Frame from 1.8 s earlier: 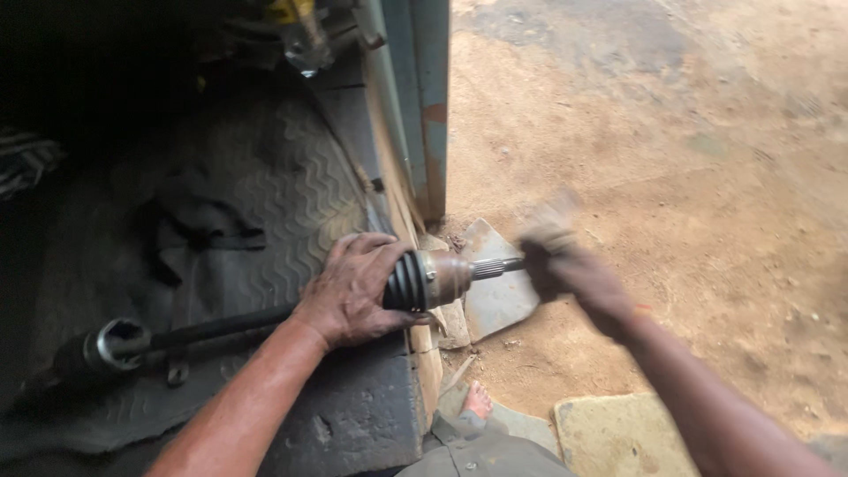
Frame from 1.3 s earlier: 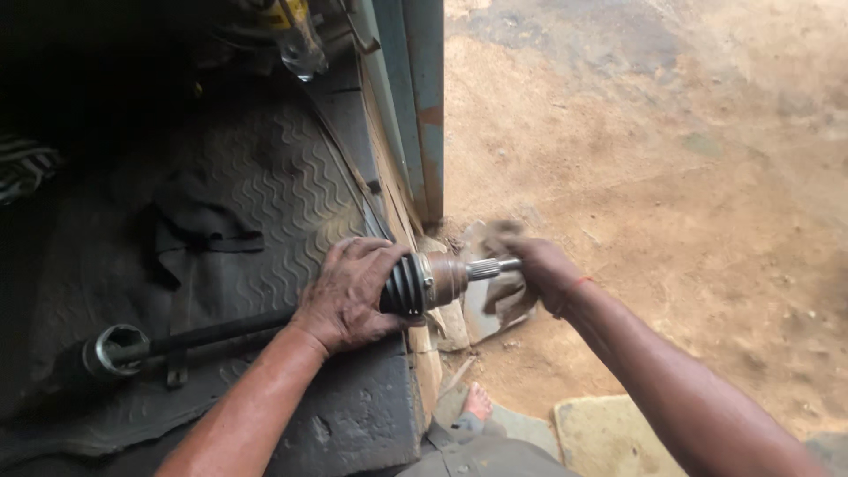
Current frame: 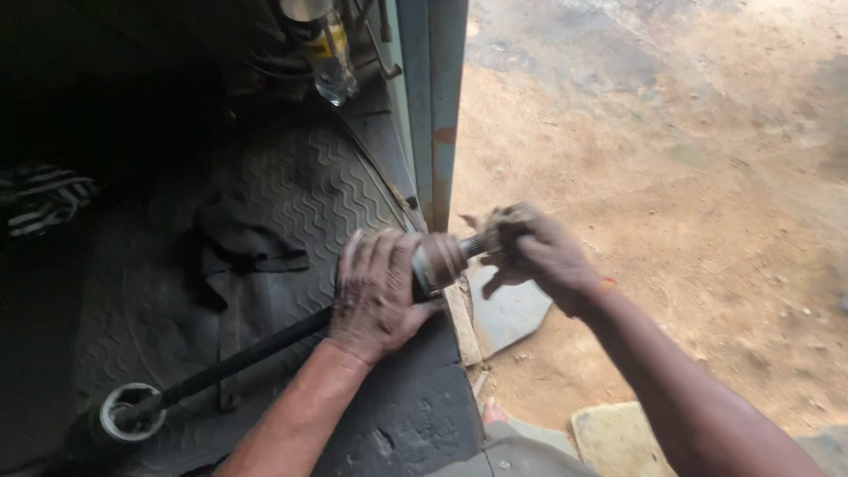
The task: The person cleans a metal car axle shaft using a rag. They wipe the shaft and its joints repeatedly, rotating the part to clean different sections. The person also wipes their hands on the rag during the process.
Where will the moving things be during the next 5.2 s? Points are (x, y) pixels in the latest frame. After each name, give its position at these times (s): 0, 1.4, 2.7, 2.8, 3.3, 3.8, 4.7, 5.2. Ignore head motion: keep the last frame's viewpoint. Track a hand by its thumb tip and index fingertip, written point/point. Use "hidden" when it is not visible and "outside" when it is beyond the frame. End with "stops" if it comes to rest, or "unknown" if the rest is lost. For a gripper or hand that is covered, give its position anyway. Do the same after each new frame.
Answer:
metal car axle shaft with black boots: (298, 330) (283, 367) (281, 365) (280, 367) (278, 367) (275, 367) (270, 353) (278, 362)
beige cloth rag: (504, 238) (494, 267) (382, 244) (384, 239) (549, 237) (430, 246) (463, 257) (577, 253)
left hand: (450, 306)/(421, 230) (446, 315)/(431, 253) (429, 304)/(404, 269) (437, 311)/(403, 273) (437, 320)/(401, 258) (438, 322)/(406, 255) (434, 309)/(394, 246) (433, 327)/(405, 262)
right hand: (505, 228)/(495, 227) (482, 243)/(467, 249) (396, 257)/(392, 236) (403, 265)/(397, 235) (543, 231)/(532, 211) (463, 273)/(449, 253) (458, 274)/(461, 258) (575, 268)/(603, 268)

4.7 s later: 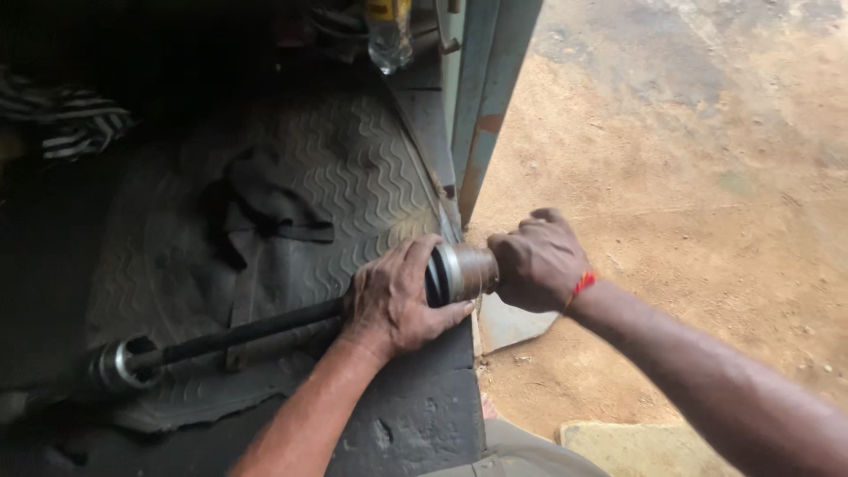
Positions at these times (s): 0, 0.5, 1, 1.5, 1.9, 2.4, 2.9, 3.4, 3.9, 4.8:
metal car axle shaft with black boots: (298, 317) (306, 327) (298, 340) (267, 283) (298, 255) (304, 259) (311, 257) (301, 256) (297, 250) (299, 257)
beige cloth rag: (501, 260) (617, 279) (517, 281) (507, 263) (504, 259) (504, 283) (460, 246) (460, 268) (442, 300) (458, 340)
left hand: (466, 307)/(438, 236) (460, 324)/(447, 255) (416, 357)/(369, 281) (229, 299)/(208, 292) (359, 304)/(342, 223) (460, 316)/(467, 235) (465, 297)/(458, 233) (453, 294)/(456, 231) (444, 251)/(458, 184) (456, 308)/(457, 190)
right hand: (493, 276)/(499, 261) (612, 294)/(641, 299) (511, 292)/(510, 280) (516, 276)/(511, 275) (500, 275)/(497, 262) (507, 301)/(500, 292) (472, 279)/(471, 221) (456, 289)/(471, 211) (436, 319)/(448, 247) (475, 387)/(472, 316)

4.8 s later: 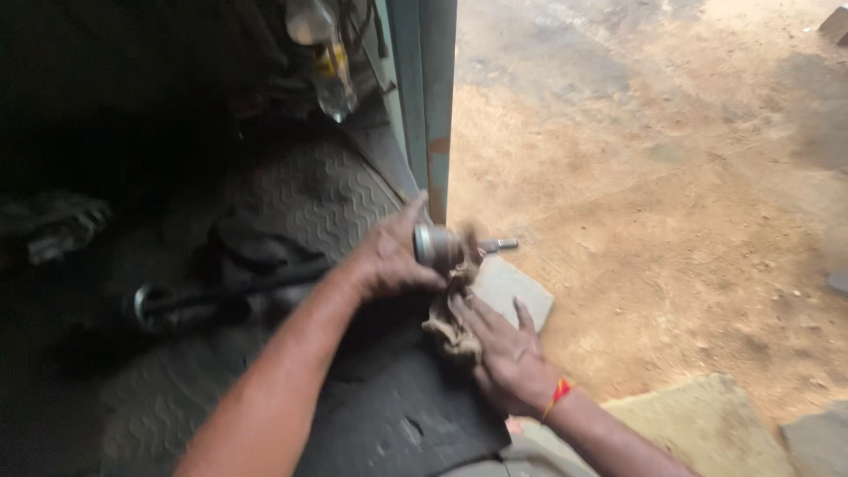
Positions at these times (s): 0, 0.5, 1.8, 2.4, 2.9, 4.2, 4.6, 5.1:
metal car axle shaft with black boots: (292, 277) (307, 272) (302, 291) (295, 291) (300, 303) (290, 303) (307, 300) (299, 305)
beige cloth rag: (454, 318) (450, 210) (447, 221) (488, 275) (531, 223) (456, 287) (539, 346) (604, 338)
left hand: (444, 288)/(420, 186) (452, 286)/(433, 204) (452, 303)/(416, 249) (445, 308)/(429, 236) (449, 307)/(424, 243) (434, 296)/(424, 238) (452, 316)/(430, 247) (457, 307)/(413, 226)
right hand: (480, 357)/(461, 293) (460, 274)/(457, 219) (469, 277)/(451, 237) (503, 303)/(498, 302) (520, 232)/(513, 216) (455, 310)/(440, 267) (528, 350)/(517, 325) (589, 340)/(586, 319)

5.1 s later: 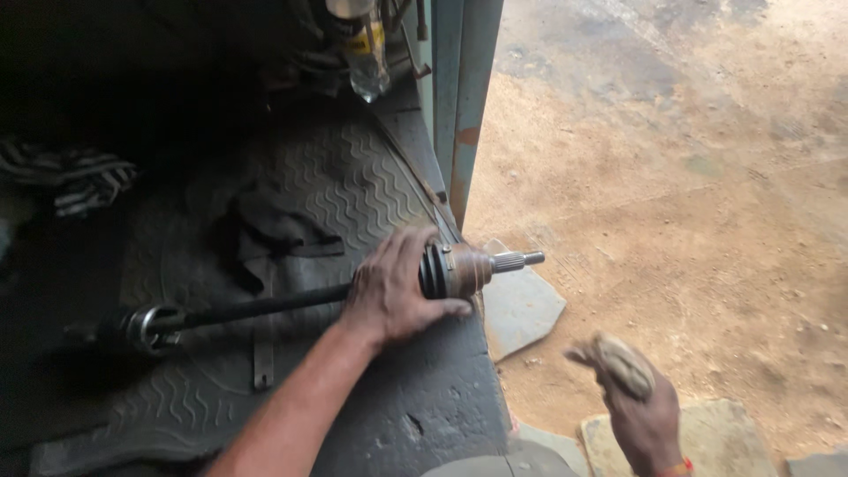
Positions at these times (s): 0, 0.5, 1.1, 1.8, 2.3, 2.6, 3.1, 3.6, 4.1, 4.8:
beige cloth rag: (616, 363) (482, 309) (490, 308) (493, 271) (628, 242) (492, 272) (513, 281) (489, 274) (545, 257) (460, 263)
left hand: (468, 317)/(431, 229) (463, 297)/(446, 235) (467, 292)/(450, 229) (473, 305)/(442, 238) (470, 302)/(442, 237) stops
right hand: (601, 364)/(599, 341) (462, 327)/(476, 267) (482, 316)/(488, 250) (499, 294)/(497, 288) (608, 252)/(628, 246) (492, 276)/(495, 247) (495, 290)/(492, 279) (490, 279)/(488, 256) (535, 269)/(544, 247) (454, 249)/(446, 225)

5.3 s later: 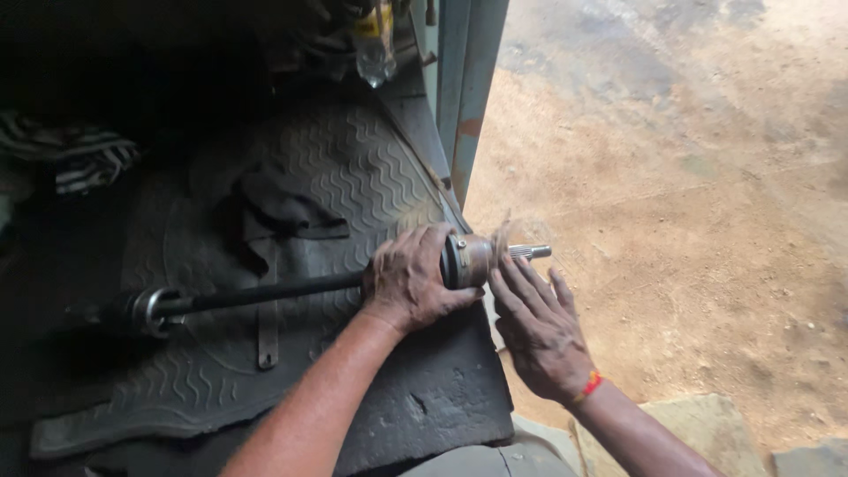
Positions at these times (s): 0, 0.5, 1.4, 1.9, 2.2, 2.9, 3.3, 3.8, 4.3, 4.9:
beige cloth rag: (506, 258) (568, 301) (521, 271) (587, 242) (614, 256) (437, 255) (502, 240) (516, 264) (474, 232) (432, 210)
left hand: (479, 295)/(451, 228) (530, 319)/(525, 256) (523, 248)/(508, 244) (599, 317)/(584, 323) (575, 260)/(549, 233) (445, 166)/(502, 184) (476, 201)/(519, 176) (499, 211)/(531, 200) (475, 190)/(491, 183) (438, 174)/(469, 166)
right hand: (507, 323)/(498, 274) (645, 273)/(563, 255) (536, 283)/(518, 254) (594, 189)/(592, 154) (520, 242)/(538, 187) (589, 210)/(486, 171) (593, 200)/(535, 115) (679, 187)/(554, 94) (659, 243)/(550, 132) (659, 189)/(535, 157)

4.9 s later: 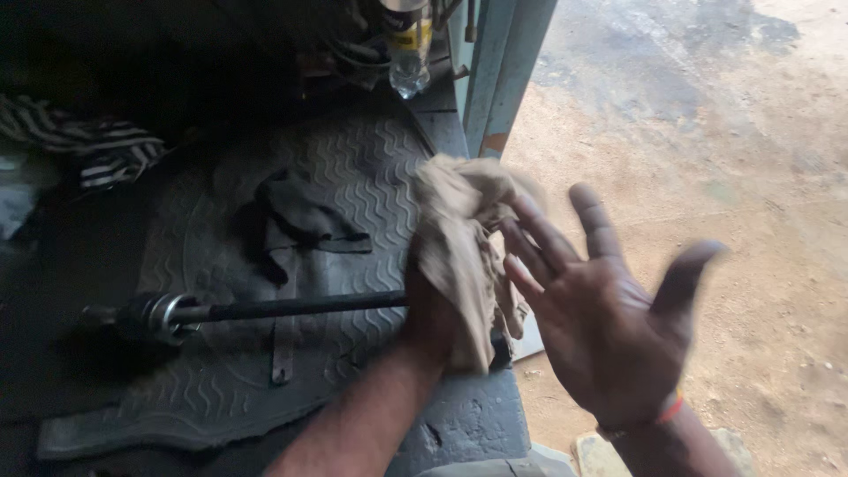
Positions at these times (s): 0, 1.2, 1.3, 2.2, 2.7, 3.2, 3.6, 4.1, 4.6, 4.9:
beige cloth rag: (464, 252) (504, 316) (495, 320) (453, 275) (513, 306) (417, 227) (492, 317) (451, 239) (488, 305) (434, 245)
left hand: (474, 215)/(505, 206) (536, 265)/(551, 224) (547, 280)/(560, 242) (459, 218)/(500, 192) (546, 264)/(545, 274) (471, 226)/(420, 143) (560, 317)/(569, 284) (441, 193)/(464, 184) (502, 236)/(533, 257) (424, 212)/(471, 234)
right hand: (725, 259)/(573, 196) (524, 224)/(580, 168) (510, 242)/(554, 186) (500, 359)/(479, 291) (511, 408)/(502, 379) (518, 425)/(556, 410) (550, 469)/(554, 434) (535, 439)/(559, 443) (507, 450)/(568, 410) (453, 385)/(471, 334)

